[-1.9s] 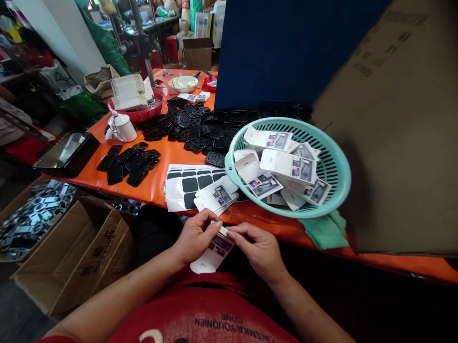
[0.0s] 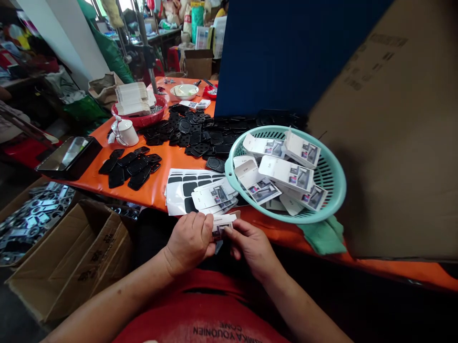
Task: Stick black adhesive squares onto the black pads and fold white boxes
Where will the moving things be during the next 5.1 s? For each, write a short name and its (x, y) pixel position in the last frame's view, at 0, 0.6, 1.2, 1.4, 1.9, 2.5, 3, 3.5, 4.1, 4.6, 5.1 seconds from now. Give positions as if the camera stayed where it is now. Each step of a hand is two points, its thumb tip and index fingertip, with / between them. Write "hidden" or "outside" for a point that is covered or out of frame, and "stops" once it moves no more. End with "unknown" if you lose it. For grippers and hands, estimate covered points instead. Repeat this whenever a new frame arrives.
white printed box: (219, 225) (221, 256) (220, 264) (223, 265) (222, 270) (259, 226) (232, 249) (281, 209) (337, 164) stops
white printed box: (215, 193) (215, 193) (215, 193) (215, 193) (215, 193) (215, 193) (215, 193) (220, 193) (216, 199) (223, 222) (232, 226)
left hand: (214, 236)/(212, 218) (224, 247)/(217, 219) (223, 238)/(221, 229) (228, 232)/(224, 235) (227, 244)/(227, 246) (235, 208)/(228, 187) (232, 220)/(232, 212) (223, 205)/(213, 183) (211, 212)/(200, 187) (215, 233)/(219, 219) (230, 245)/(225, 219)
right hand: (224, 227)/(221, 229) (237, 243)/(233, 238) (235, 246)/(232, 244) (234, 241)/(234, 239) (238, 252)/(234, 252) (281, 204)/(282, 201) (248, 229)/(250, 226) unknown

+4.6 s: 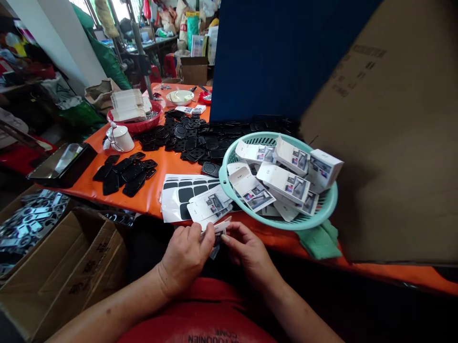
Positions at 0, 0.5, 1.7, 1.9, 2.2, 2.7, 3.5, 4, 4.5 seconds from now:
white printed box: (217, 230) (226, 233) (216, 272) (217, 275) (219, 275) (219, 277) (257, 156) stops
white printed box: (210, 205) (210, 205) (210, 205) (210, 205) (210, 205) (210, 205) (211, 205) (213, 218) (216, 232)
left hand: (209, 241)/(213, 226) (224, 252)/(219, 226) (216, 244)/(214, 234) (219, 246)/(215, 246) (223, 240)/(218, 245) (218, 249)/(223, 244) (213, 220)/(203, 190) (204, 229)/(207, 206) (206, 242)/(209, 216)
right hand: (222, 235)/(223, 232) (228, 236)/(229, 241) (229, 249)/(227, 243) (232, 253)/(229, 252) (229, 250)/(232, 247) (232, 259)/(231, 254) (231, 224)/(224, 220) (217, 227)/(219, 214) (220, 237)/(223, 228)

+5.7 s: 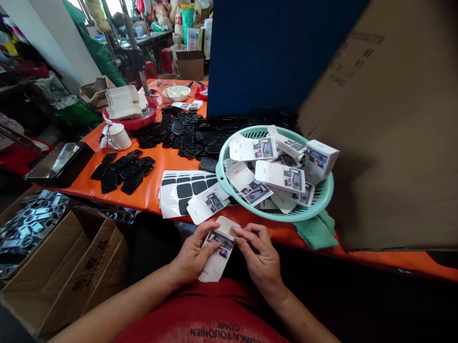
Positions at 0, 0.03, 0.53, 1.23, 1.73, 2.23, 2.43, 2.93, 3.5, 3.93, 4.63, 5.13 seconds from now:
white printed box: (218, 249) (219, 249) (210, 260) (211, 264) (209, 272) (296, 156) (299, 143) stops
white printed box: (208, 203) (208, 203) (208, 203) (208, 203) (208, 203) (211, 201) (211, 201) (212, 205) (218, 203) (212, 220) (208, 261) (209, 264)
left hand: (218, 242)/(219, 227) (218, 241)/(218, 228) (212, 233)/(212, 227) (216, 233)/(215, 237) (210, 251)/(214, 248) (217, 214)/(205, 188) (212, 213)/(204, 186) (206, 216)/(203, 193) (208, 214)/(216, 197) (210, 225)/(209, 209) (209, 236)/(208, 229) (213, 233)/(210, 236)
right hand: (238, 238)/(233, 229) (237, 238)/(232, 229) (224, 240)/(222, 233) (227, 244)/(222, 240) (222, 258)/(219, 253) (317, 153)/(338, 133) (285, 181)/(293, 162) (212, 211)/(216, 200) (217, 211)/(217, 208) (221, 219)/(218, 213) (220, 242)/(217, 232) (220, 240)/(218, 241)

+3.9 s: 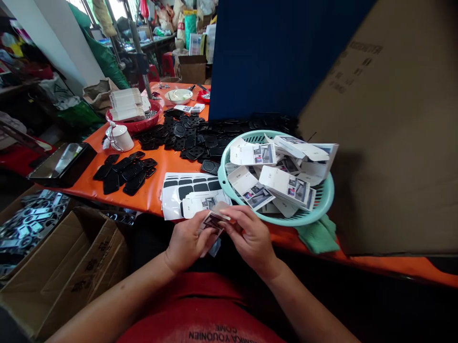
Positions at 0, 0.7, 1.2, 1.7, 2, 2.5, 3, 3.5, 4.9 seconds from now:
white printed box: (214, 222) (210, 264) (212, 267) (234, 230) (297, 177) (306, 174) stops
white printed box: (203, 203) (203, 203) (203, 203) (203, 203) (208, 204) (208, 202) (213, 206) (217, 217) (217, 262)
left hand: (212, 228)/(211, 212) (211, 239)/(210, 231) (216, 235)/(212, 238) (208, 220)/(205, 203) (211, 220)/(209, 194) (206, 214)/(205, 189) (207, 216)/(205, 199) (213, 226)/(212, 209) (217, 243)/(215, 246)
right hand: (223, 221)/(220, 216) (222, 244)/(219, 235) (222, 242)/(220, 243) (254, 215)/(255, 206) (318, 163)/(328, 169) (276, 197)/(274, 195) (212, 223)/(220, 201) (220, 224)/(224, 218) (229, 244)/(228, 250)

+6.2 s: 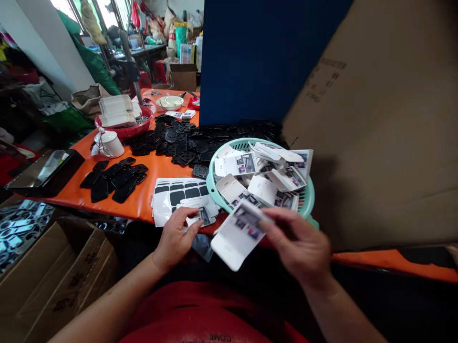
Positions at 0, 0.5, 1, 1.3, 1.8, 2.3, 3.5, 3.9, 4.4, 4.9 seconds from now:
white printed box: (241, 233) (271, 144) stops
white printed box: (200, 217) (203, 211) (202, 227) (213, 234) (216, 239) (207, 258) (210, 273) (210, 276) (248, 214) (235, 146)
left hand: (202, 225)/(201, 211) (199, 223)/(198, 197) (202, 235)/(194, 212) (205, 245)/(207, 227) (207, 259)/(216, 230) (208, 254)/(205, 232) (215, 242)/(211, 244) (215, 251)/(213, 257) (206, 224)/(201, 203) (200, 219)/(200, 198)
right hand: (261, 220)/(263, 210) (288, 131)/(298, 134) (209, 233)/(207, 219) (205, 242)/(209, 246) (207, 250)/(203, 250) (222, 242)/(221, 232) (218, 248)/(218, 247) (223, 263)/(218, 261) (271, 200)/(271, 194) (250, 128)/(253, 129)

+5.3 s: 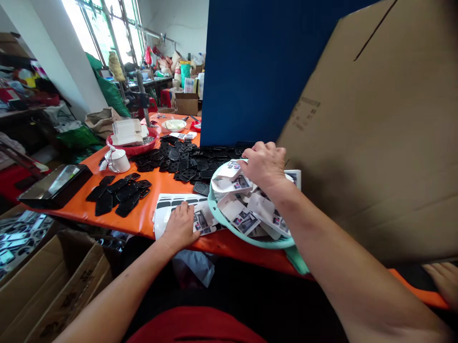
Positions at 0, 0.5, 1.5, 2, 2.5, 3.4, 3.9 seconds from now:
white printed box: (198, 220) (194, 219) (209, 272) (211, 292) (211, 301) (261, 214) (253, 179)
left hand: (197, 230)/(195, 211) (188, 229)/(185, 207) (209, 266)/(205, 239) (209, 267)/(209, 252) (213, 262)/(210, 263) (202, 236)/(194, 209) (198, 230)/(193, 210)
right hand: (240, 159)/(244, 159) (197, 233)/(195, 213) (226, 256)/(223, 247) (223, 268)/(221, 259) (221, 268)/(222, 267) (286, 196)/(288, 188) (278, 147)/(281, 149)

